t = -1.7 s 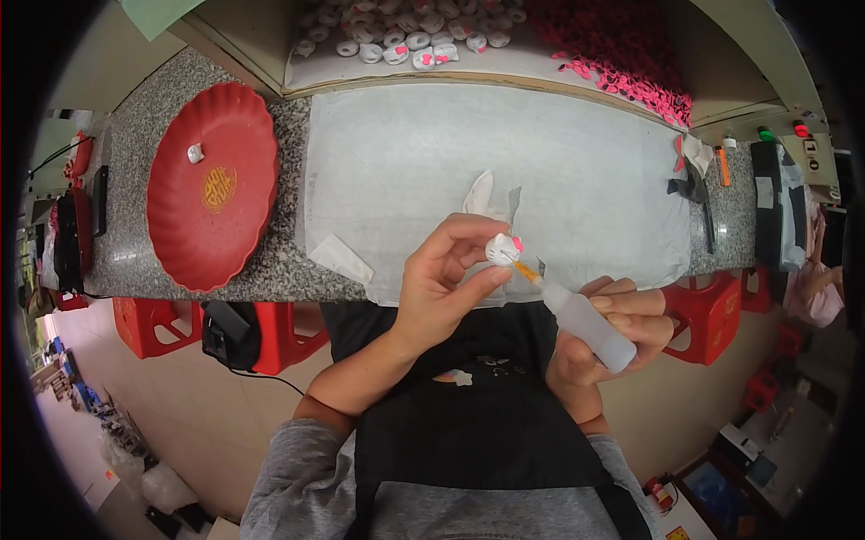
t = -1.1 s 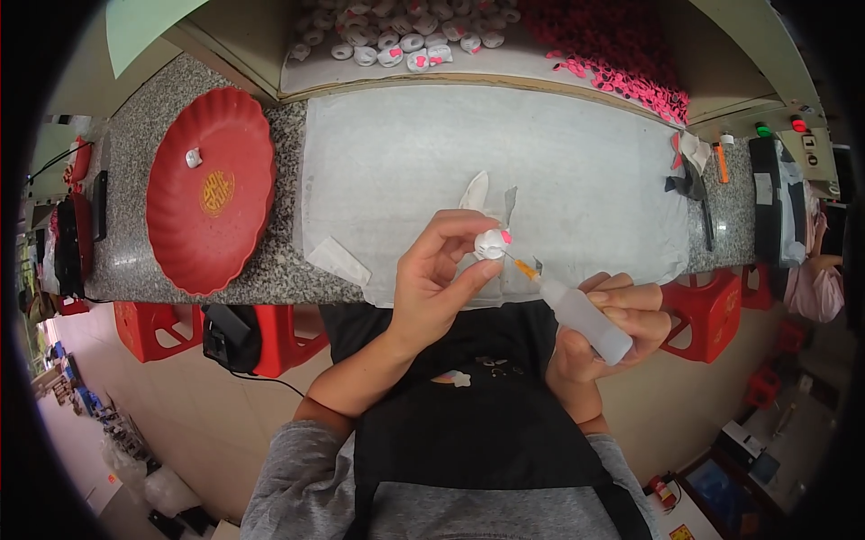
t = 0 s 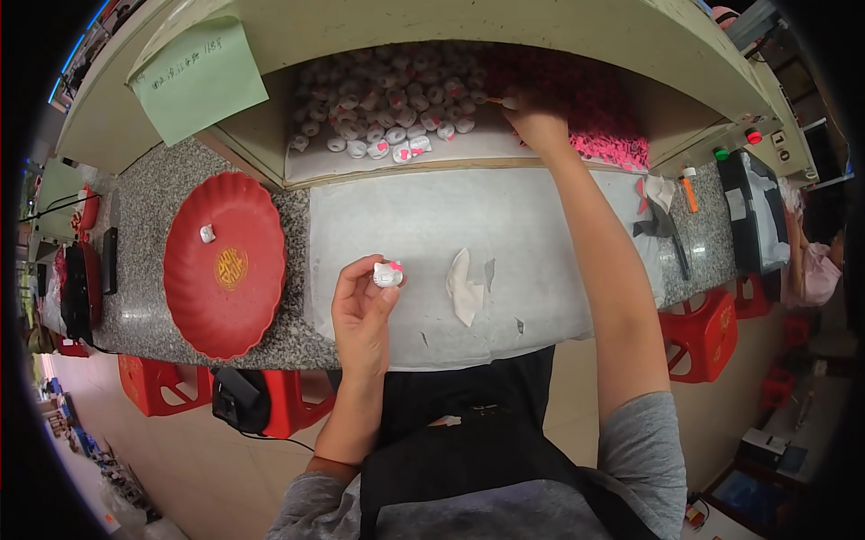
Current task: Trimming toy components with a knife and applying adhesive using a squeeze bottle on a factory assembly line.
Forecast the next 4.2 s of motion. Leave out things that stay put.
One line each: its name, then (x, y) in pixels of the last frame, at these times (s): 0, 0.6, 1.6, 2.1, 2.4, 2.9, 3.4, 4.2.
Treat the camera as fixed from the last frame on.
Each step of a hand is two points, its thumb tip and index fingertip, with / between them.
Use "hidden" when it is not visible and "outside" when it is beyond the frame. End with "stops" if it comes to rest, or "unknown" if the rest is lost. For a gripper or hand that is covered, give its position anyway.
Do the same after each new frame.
squeeze glue bottle with orange nozzle: (514, 101) (561, 301) (545, 316) (540, 321) (545, 322) stops
white cat toy head with pink bow: (438, 277) (491, 277) (492, 291) (499, 310) (506, 313) stops
small pink and black toy part: hidden (501, 299) (494, 303) (496, 319) (503, 322) stops
right hand: (506, 105)/(511, 100) (518, 300)/(523, 293) (504, 313)/(520, 280) (499, 329)/(496, 287) (501, 328)/(501, 289) (507, 324)/(507, 293) stops

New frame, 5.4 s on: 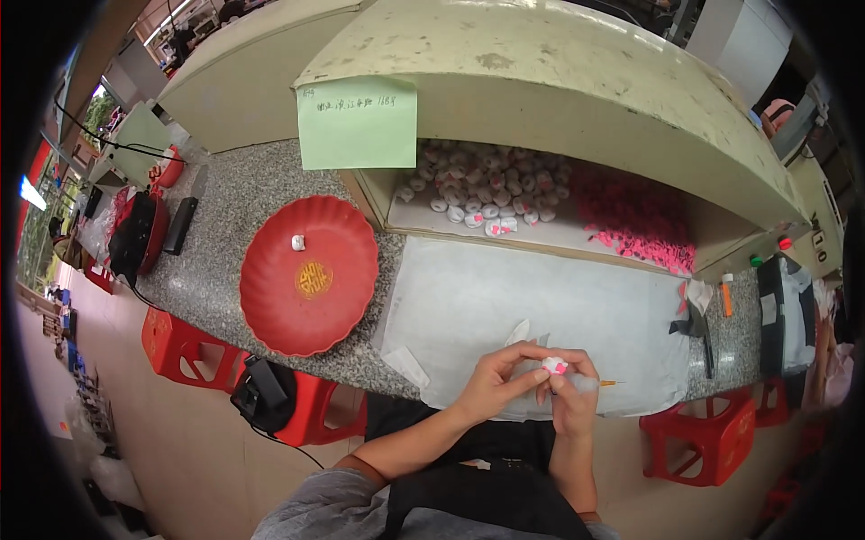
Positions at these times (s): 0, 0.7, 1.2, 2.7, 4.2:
squeeze glue bottle with orange nozzle: (580, 383) (581, 370) (572, 379) (586, 390) (562, 387)
white cat toy head with pink bow: (554, 366) (567, 350) (581, 351) (569, 369) (538, 374)
small pink and black toy part: hidden hidden (575, 349) (554, 378) hidden
left hand: (541, 378)/(548, 358) (549, 361)/(556, 335) (559, 363)/(570, 328) (547, 379)/(563, 354) (517, 378)/(523, 352)
right hand: (555, 378)/(556, 356) (567, 353)/(559, 337) (588, 347)/(560, 341) (551, 384)/(565, 356) (532, 386)/(530, 361)

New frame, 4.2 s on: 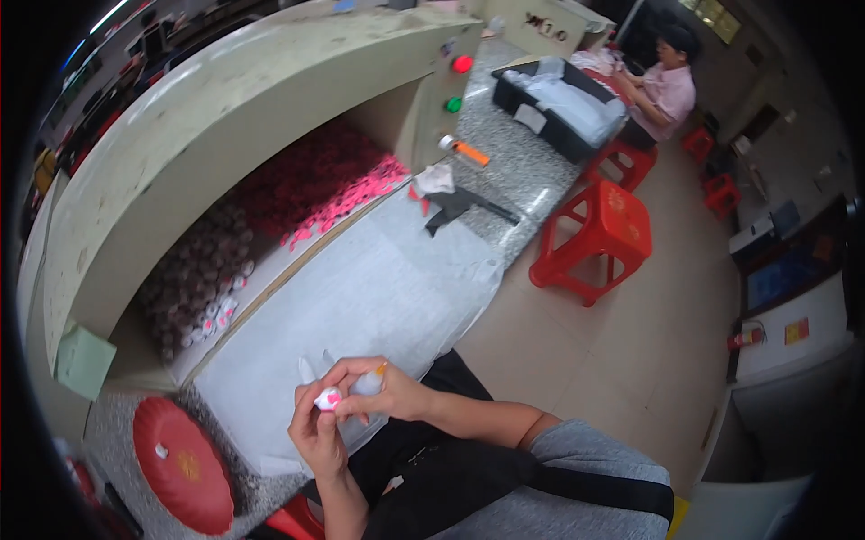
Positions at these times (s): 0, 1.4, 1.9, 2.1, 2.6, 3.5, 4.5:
squeeze glue bottle with orange nozzle: (368, 383) (369, 375) (364, 380) (363, 385) (366, 385) (383, 357) (389, 362)
white cat toy head with pink bow: (328, 398) (341, 386) (332, 395) (330, 400) (329, 401) (193, 494) (193, 494)
left hand: (327, 411)/(318, 386) (334, 399)/(329, 378) (328, 408)/(319, 380) (328, 412)/(318, 386) (331, 416)/(318, 389) (218, 374)/(199, 350) (269, 341)/(267, 324)
right hand: (338, 408)/(323, 390) (344, 398)/(330, 379) (339, 406)/(324, 388) (338, 411)/(326, 394) (340, 414)/(326, 396) (362, 378)/(340, 352) (391, 381)/(373, 353)

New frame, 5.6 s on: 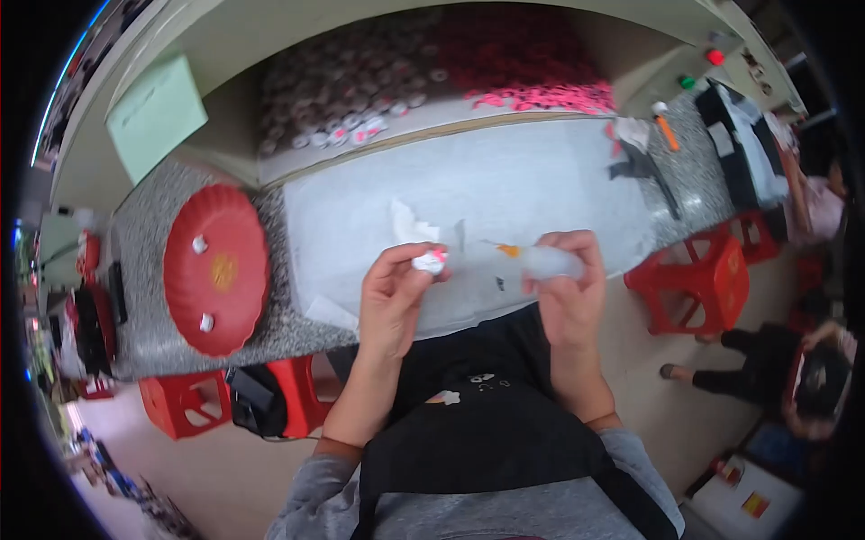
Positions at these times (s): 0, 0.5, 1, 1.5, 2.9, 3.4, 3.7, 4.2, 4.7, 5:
squeeze glue bottle with orange nozzle: (550, 262) (521, 288) (512, 301) (508, 306) (486, 324) (449, 349) (426, 366) (368, 368) (378, 374) (381, 374)
white cat toy head with pink bow: (430, 261) (431, 265) (433, 266) (432, 267) (424, 278) (386, 294) (355, 303) (291, 309) (303, 304) (289, 279)
left hand: (424, 276)/(421, 246) (431, 285)/(422, 245) (434, 286)/(425, 245) (434, 286)/(423, 248) (431, 298)/(417, 264) (397, 312)/(380, 280) (365, 323)/(347, 287) (291, 323)/(280, 294) (303, 317)/(292, 288) (291, 296)/(282, 264)
right hand: (549, 276)/(556, 248) (516, 304)/(550, 271) (490, 331)/(536, 285) (481, 338)/(529, 292) (457, 350)/(510, 308) (430, 370)/(461, 332) (410, 391)/(452, 349) (365, 384)/(355, 350) (377, 391)/(353, 354) (375, 392)/(359, 361)

